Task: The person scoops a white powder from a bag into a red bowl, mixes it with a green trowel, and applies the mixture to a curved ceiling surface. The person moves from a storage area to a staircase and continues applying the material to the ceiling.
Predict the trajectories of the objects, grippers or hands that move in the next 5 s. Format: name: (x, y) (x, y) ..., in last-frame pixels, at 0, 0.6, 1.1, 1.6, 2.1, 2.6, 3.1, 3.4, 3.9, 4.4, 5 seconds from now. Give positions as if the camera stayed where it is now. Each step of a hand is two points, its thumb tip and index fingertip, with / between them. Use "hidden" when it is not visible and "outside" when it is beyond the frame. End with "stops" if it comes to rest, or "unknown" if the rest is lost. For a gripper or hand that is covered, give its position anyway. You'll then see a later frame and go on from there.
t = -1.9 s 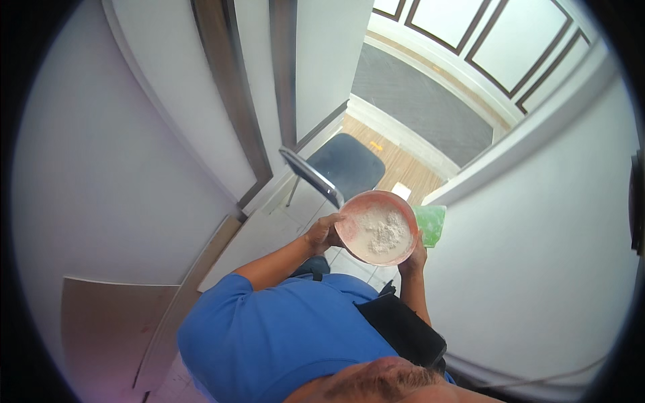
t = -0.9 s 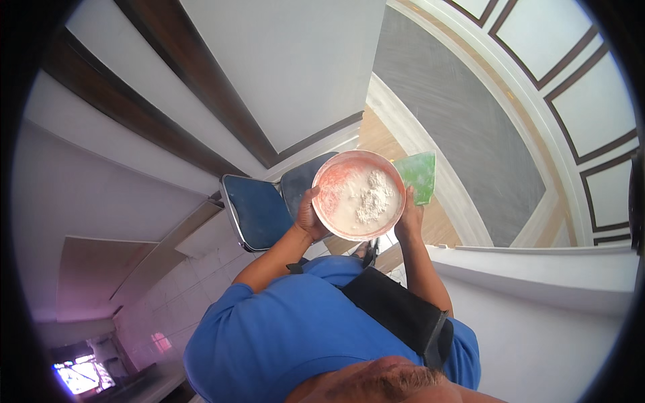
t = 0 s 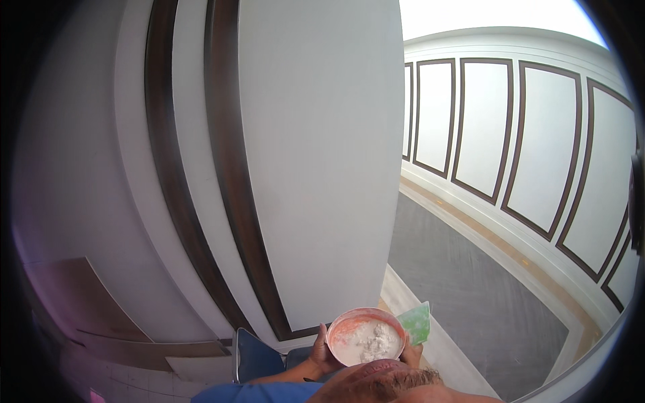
red bowl: (366, 339) (360, 337) (349, 339) (344, 347) (348, 342) stops
green plastic trowel: (416, 322) (406, 311) (422, 322) (424, 323) (405, 318) (365, 323) (364, 334) (367, 340) (364, 339) (364, 346) (358, 324)
left hand: (326, 325)/(355, 324) (324, 336)/(343, 330) (319, 348)/(332, 337) (318, 356)/(325, 346) (320, 352)/(331, 342) (322, 348)/(335, 341) (323, 346)/(337, 339) unknown
right hand: (406, 331)/(405, 331) (400, 321)/(399, 317) (425, 324)/(423, 325) (426, 325)/(426, 326) (412, 321)/(413, 316) (379, 319)/(376, 319) (377, 330)/(375, 329) (378, 334)/(377, 334) (379, 333)/(376, 335) (379, 338)/(377, 339) (373, 319)/(368, 320)

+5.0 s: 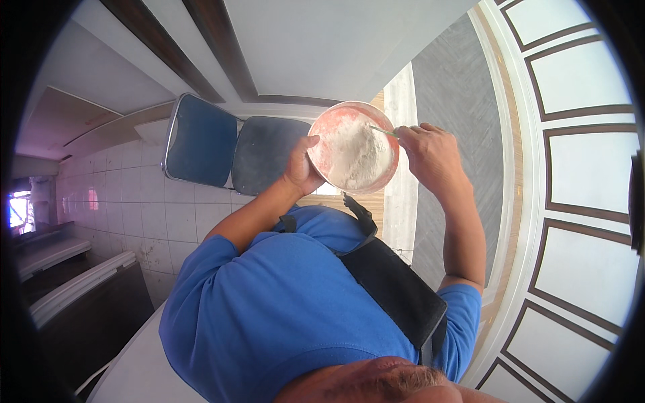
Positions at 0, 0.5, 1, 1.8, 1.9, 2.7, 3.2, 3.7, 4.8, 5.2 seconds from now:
green plastic trowel: (387, 133) (390, 143) (389, 150) (377, 152) (383, 141) (377, 153) (389, 144) (380, 163) (381, 170) (370, 174)
right hand: (410, 145)/(404, 140) (414, 151)/(405, 147) (416, 158)/(406, 154) (400, 156)/(396, 152) (402, 151)/(399, 147) (399, 156)/(397, 152) (409, 151)/(408, 149) (402, 166)/(402, 165) (400, 172)/(398, 171) (391, 173)/(389, 170)

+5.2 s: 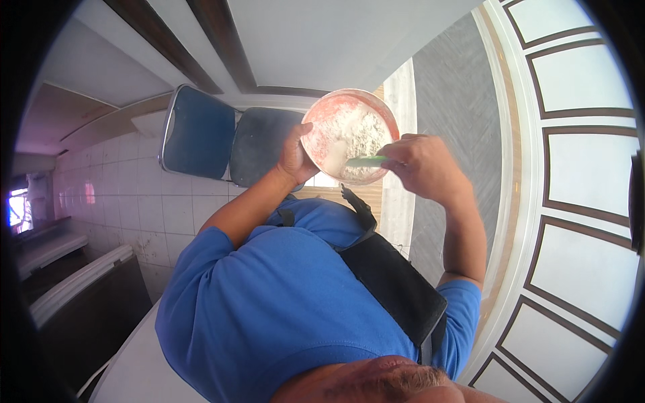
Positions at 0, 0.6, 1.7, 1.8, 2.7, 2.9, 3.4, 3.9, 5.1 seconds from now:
red bowl: (350, 136) (353, 137) (358, 133) (359, 133) (371, 138) (372, 138) (375, 137) (374, 135) (384, 142)
green plastic trowel: (369, 161) (381, 160) (403, 132) (399, 139) (416, 112) (418, 135) (411, 115) (394, 112) (420, 129)
left hand: (310, 124)/(337, 115) (309, 126)/(336, 116) (317, 141)/(335, 119) (318, 141)/(335, 119) (334, 156)/(344, 129) unknown
right hand: (391, 161)/(389, 158) (409, 159)/(403, 160) (423, 130)/(414, 131) (422, 130)/(413, 130) (431, 109)/(423, 112) (437, 118)/(429, 122) (428, 98)/(423, 103) (410, 94)/(406, 97) (429, 105)/(422, 112)

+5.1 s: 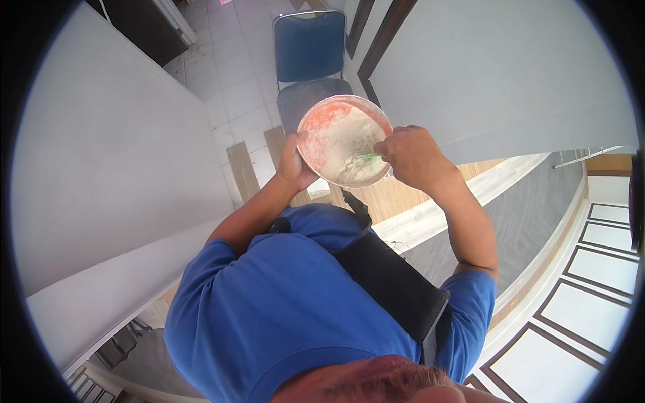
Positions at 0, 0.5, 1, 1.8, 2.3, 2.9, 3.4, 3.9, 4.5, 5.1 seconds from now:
red bowl: (345, 141) (344, 141) (342, 143) (342, 144) (341, 145) (340, 147) (340, 146) (339, 145) (334, 146) (322, 140)
right hand: (398, 151)/(388, 151) (400, 155)/(389, 154) (387, 164)/(374, 160) (393, 160)/(383, 158) (386, 158)/(379, 158) (389, 149)/(385, 146) (382, 160)/(379, 158) (383, 160)/(377, 157) (384, 159)/(375, 153) (361, 195)/(350, 180)

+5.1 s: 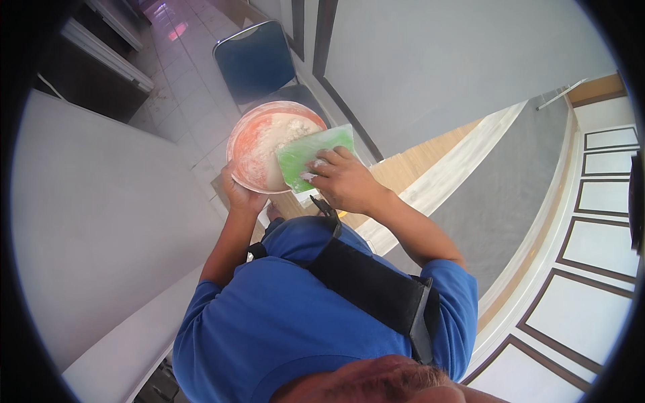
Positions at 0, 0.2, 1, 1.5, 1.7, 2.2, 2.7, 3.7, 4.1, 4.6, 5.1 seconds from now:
red bowl: (274, 147) (273, 147) (233, 150) (201, 153) (187, 162) (195, 193) (207, 204) (212, 205) (210, 212) (206, 208) (208, 195)
green plastic trowel: (313, 157) (310, 154) (267, 141) (230, 147) (214, 158) (222, 189) (236, 195) (243, 203) (239, 217) (233, 217) (236, 200)
blue folding chair: (273, 95) (273, 95) (273, 95) (273, 95) (273, 95) (272, 101) (277, 106) (279, 113) (284, 130) (280, 143) (280, 142)
left hand: (233, 160)/(254, 140) (230, 161)/(250, 141) (201, 177)/(210, 152) (172, 175)/(178, 159) (163, 183)/(169, 171) (170, 215)/(176, 201) (182, 229)/(189, 216) (180, 223)/(191, 212) (179, 226)/(188, 214) (174, 218)/(184, 206) (178, 213)/(189, 197)
right hand: (323, 188)/(308, 177) (318, 189)/(307, 174) (373, 141)/(368, 147) (323, 149)/(322, 157) (313, 147)/(315, 155) (304, 144)/(304, 150) (317, 143)/(319, 148) (324, 155)/(323, 162) (326, 178)/(326, 183) (313, 197)/(316, 203) (278, 272)/(278, 272)

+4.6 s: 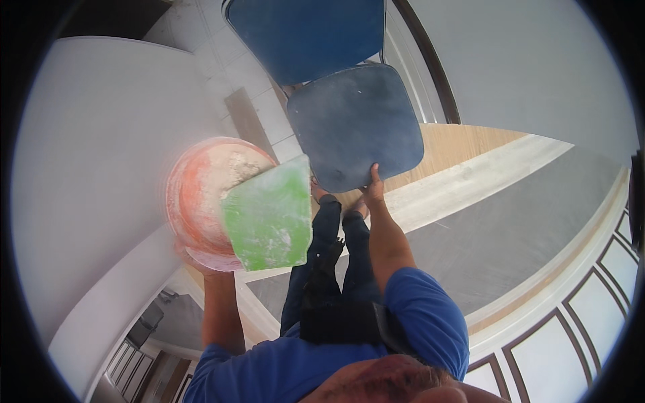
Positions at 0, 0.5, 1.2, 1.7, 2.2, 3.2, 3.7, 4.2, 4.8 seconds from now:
red bowl: (224, 204) (227, 204) (225, 245) (221, 292) (230, 305) (84, 227) hidden hidden hidden
green plastic trowel: (269, 216) (278, 208) (297, 232) (314, 261) (329, 270) (190, 170) hidden hidden hidden
left hand: (177, 234)/(190, 204) (181, 245)/(194, 207) (172, 304)/(179, 247) (174, 355)/(165, 292) (174, 364)/(166, 307) (71, 320)/(47, 244) unknown
right hand: (376, 163)/(373, 163) (321, 258)/(320, 254) (328, 281)/(329, 277) (412, 243)/(410, 242) (408, 252)/(407, 251) (468, 163)/(462, 154) unknown

